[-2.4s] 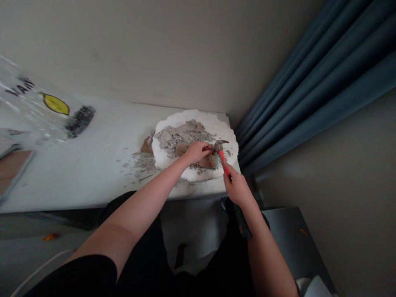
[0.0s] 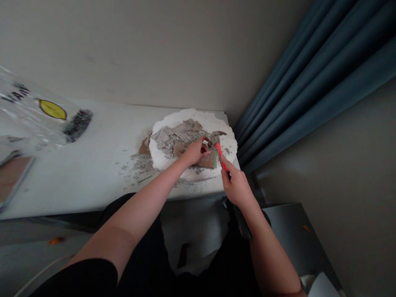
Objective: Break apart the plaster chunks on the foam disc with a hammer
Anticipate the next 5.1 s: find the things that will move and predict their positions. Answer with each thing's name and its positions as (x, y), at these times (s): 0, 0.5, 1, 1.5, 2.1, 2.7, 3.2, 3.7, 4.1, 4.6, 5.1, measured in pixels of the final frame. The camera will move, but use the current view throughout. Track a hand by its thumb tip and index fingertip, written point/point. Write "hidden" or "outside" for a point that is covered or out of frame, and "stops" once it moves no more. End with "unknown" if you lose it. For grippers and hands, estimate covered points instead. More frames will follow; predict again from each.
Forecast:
left hand: (210, 153)/(210, 143) (211, 153)/(211, 142) (193, 141)/(195, 134) (187, 147)/(187, 149) (212, 152)/(212, 153) (212, 152)/(211, 154) (212, 151)/(210, 154) (212, 152)/(211, 154) (212, 153)/(210, 155) (212, 154)/(210, 155) (198, 141)/(199, 134)

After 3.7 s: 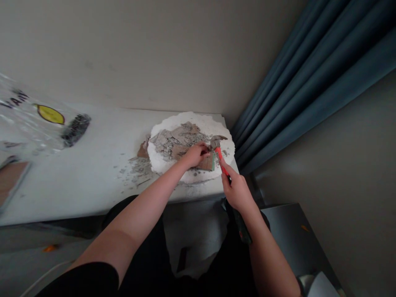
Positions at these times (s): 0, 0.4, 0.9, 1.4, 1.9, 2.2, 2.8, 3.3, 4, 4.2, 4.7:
left hand: (210, 154)/(209, 156) (210, 155)/(208, 157) (210, 156)/(208, 157) (196, 144)/(196, 137) (182, 154)/(181, 154) (183, 154)/(183, 154) (191, 152)/(193, 151) (208, 156)/(208, 158) stops

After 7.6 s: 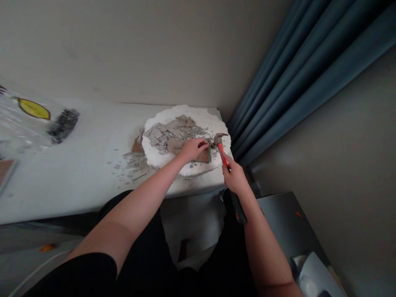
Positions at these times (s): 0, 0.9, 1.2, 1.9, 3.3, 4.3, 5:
left hand: (208, 146)/(208, 148) (209, 147)/(208, 148) (209, 147)/(208, 149) (210, 147)/(208, 147) (209, 150)/(207, 151) (193, 139)/(199, 135) (184, 150)/(185, 150)

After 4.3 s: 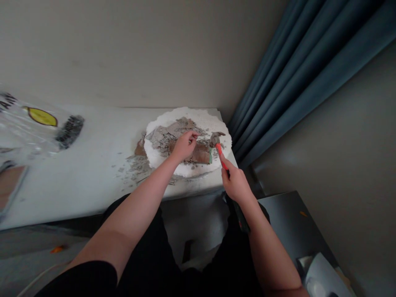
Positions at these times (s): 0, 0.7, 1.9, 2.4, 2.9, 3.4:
claw hammer with red and black handle: (224, 165) (221, 168) (221, 178) (222, 179) (223, 172) (223, 172)
left hand: (193, 141)/(199, 137) (185, 152)/(186, 152) (184, 152)/(186, 151) (195, 148)/(195, 150) (194, 149)/(194, 150) (207, 150)/(207, 151)
right hand: (223, 172)/(219, 155) (221, 175)/(217, 158) (218, 184)/(222, 171) (218, 183)/(223, 171) (220, 178)/(220, 165) (221, 176)/(220, 161)

